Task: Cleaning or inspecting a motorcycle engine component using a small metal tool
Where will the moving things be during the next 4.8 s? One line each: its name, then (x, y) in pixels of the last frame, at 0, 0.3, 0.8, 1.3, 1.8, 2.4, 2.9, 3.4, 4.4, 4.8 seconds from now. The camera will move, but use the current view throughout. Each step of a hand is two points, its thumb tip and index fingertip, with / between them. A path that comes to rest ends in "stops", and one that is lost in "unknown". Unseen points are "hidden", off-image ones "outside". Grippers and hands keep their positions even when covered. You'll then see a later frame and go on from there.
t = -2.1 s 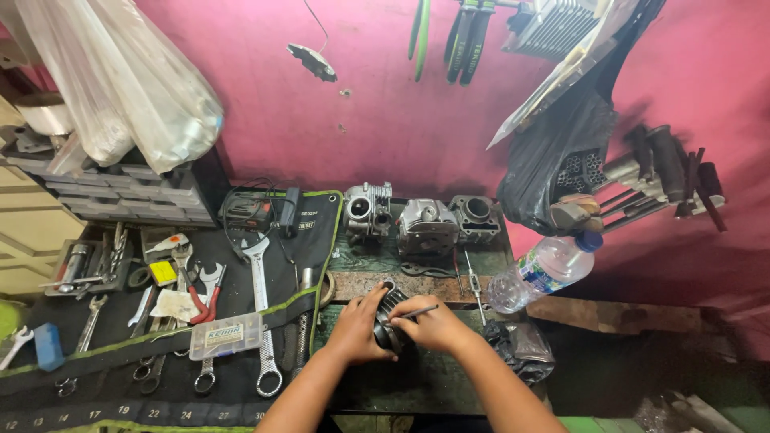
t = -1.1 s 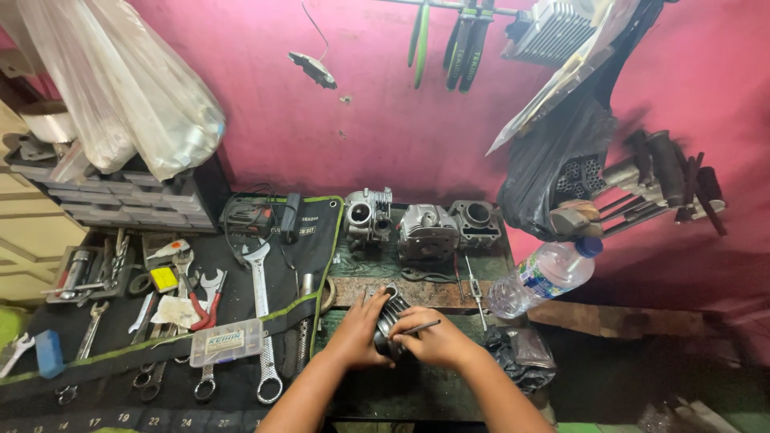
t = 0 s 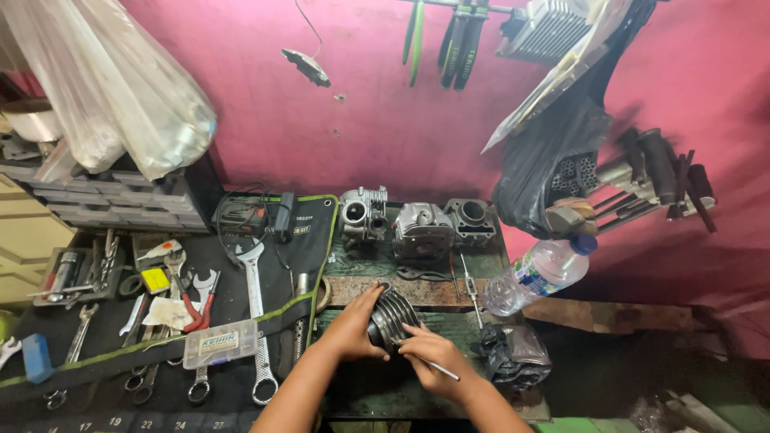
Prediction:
thin metal scraping tool: (437, 367) (422, 352) (429, 357) (425, 376) (439, 352) (417, 371) (422, 375) (425, 379) (438, 347) (432, 356)
right hand: (406, 355)/(401, 355) (398, 338)/(390, 331) (403, 349)/(397, 346) (403, 352)/(394, 348) (413, 333)/(407, 326) (400, 348)/(392, 340) (405, 348)/(394, 341) (407, 355)/(397, 350) (407, 336)/(402, 329) (402, 343)/(398, 338)

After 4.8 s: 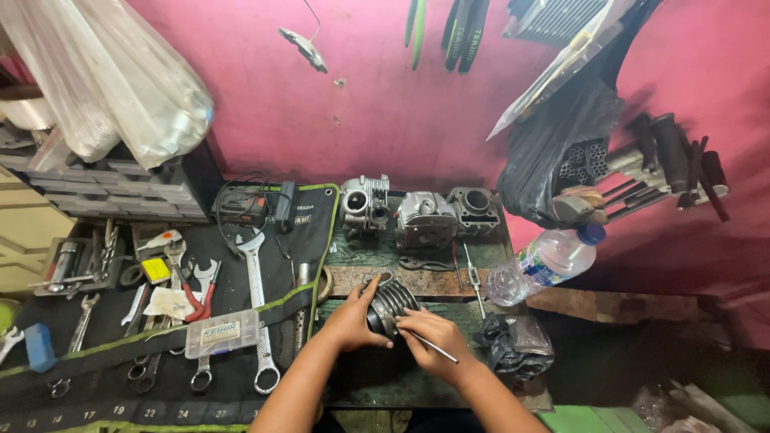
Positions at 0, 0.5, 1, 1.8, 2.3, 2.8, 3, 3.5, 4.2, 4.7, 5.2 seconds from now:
thin metal scraping tool: (433, 346) (432, 345) (437, 349) (433, 334) (424, 352) (419, 325) (425, 339) (435, 318) (423, 377) (416, 367) (425, 332)
right hand: (403, 333)/(399, 328) (408, 341)/(405, 340) (405, 335)/(400, 328) (408, 333)/(403, 333) (406, 346)/(400, 343) (403, 332)/(399, 331) (405, 335)/(400, 333) (410, 324)/(407, 328) (400, 348)/(392, 345) (395, 341)/(386, 334) (395, 324)/(389, 316)

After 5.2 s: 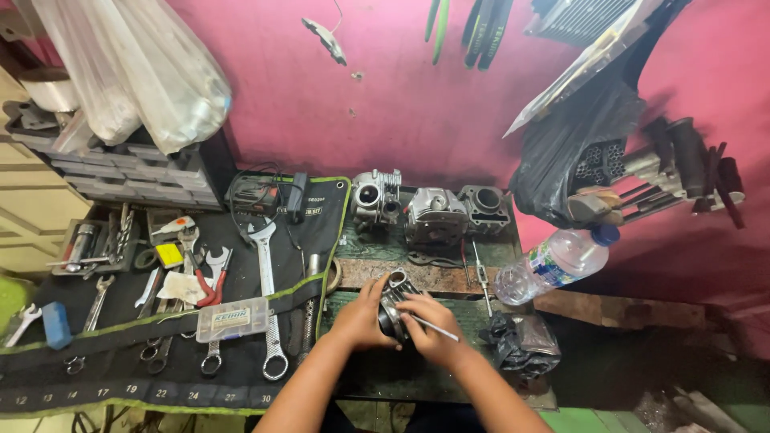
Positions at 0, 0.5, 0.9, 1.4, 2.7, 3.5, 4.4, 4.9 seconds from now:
finned metal engine cylinder head: (397, 307) (401, 326) (400, 301) (397, 297) (400, 305) (398, 298) stops
thin metal scraping tool: (433, 327) (441, 339) (434, 326) (420, 331) (436, 324) (416, 311) (418, 324) (418, 328)
left hand: (398, 350)/(388, 274) (389, 354)/(398, 294) (394, 340)/(384, 272) (401, 337)/(382, 272) (401, 339)/(392, 273) (408, 330)/(377, 272) stops
right hand: (404, 317)/(398, 310) (412, 331)/(406, 325) (409, 319)/(404, 309) (399, 316)/(391, 310) (412, 310)/(406, 303) (400, 305)/(396, 306) (402, 308)/(390, 304) (402, 309)/(389, 306)

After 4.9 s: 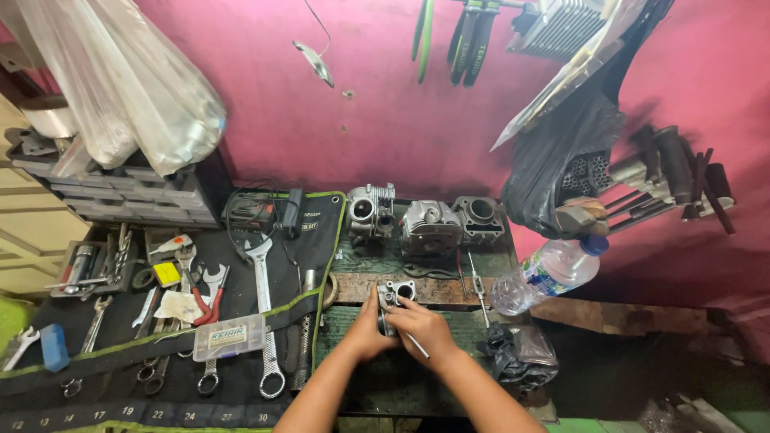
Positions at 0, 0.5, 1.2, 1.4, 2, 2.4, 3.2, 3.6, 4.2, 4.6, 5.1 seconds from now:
thin metal scraping tool: (414, 342) (412, 342) (412, 339) (409, 341) (408, 339) (411, 344) (416, 337) (420, 338) (420, 324) (421, 312) (418, 307)
left hand: (401, 341)/(372, 284) (399, 340)/(372, 283) (400, 341)/(372, 283) (401, 341)/(371, 285) (401, 343)/(371, 284) (398, 344)/(372, 285) (405, 352)/(377, 286) stops
right hand: (398, 322)/(385, 320) (396, 322)/(384, 320) (397, 324)/(386, 323) (392, 320)/(383, 314) (393, 324)/(383, 319) (395, 327)/(385, 321) (402, 320)/(395, 313) (400, 323)/(392, 317) (401, 319)/(395, 315) (402, 314)/(396, 312) (401, 307)/(395, 305)

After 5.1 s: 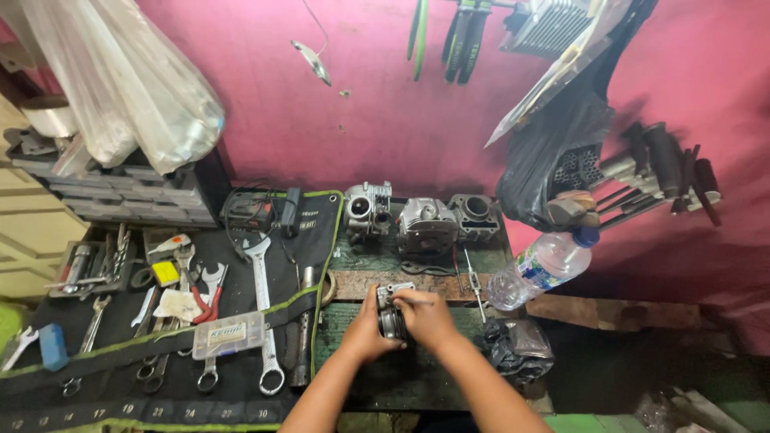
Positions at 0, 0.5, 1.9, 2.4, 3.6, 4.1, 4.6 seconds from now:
thin metal scraping tool: (415, 302) (438, 311) (424, 300) (417, 274) (411, 280) (399, 292) (396, 290)
left hand: (403, 348)/(375, 283) (404, 341)/(370, 278) (406, 331)/(381, 275) stops
right hand: (398, 302)/(393, 299) (415, 305)/(407, 300) (403, 299)/(406, 302) (400, 285)/(403, 290) (395, 290)/(393, 290) (391, 295)/(391, 295) (389, 295)/(390, 296)

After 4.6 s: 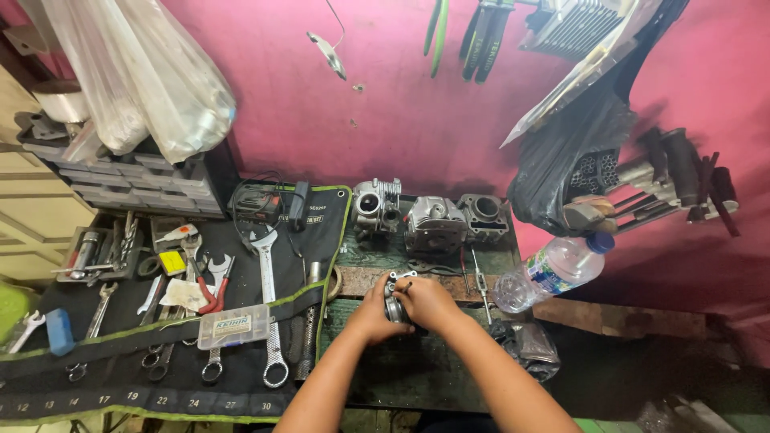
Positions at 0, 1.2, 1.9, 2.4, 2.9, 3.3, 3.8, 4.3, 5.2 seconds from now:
thin metal scraping tool: (403, 289) (412, 290) (414, 296) (423, 304) (408, 291) (426, 307) (418, 308) (418, 306) (416, 312)

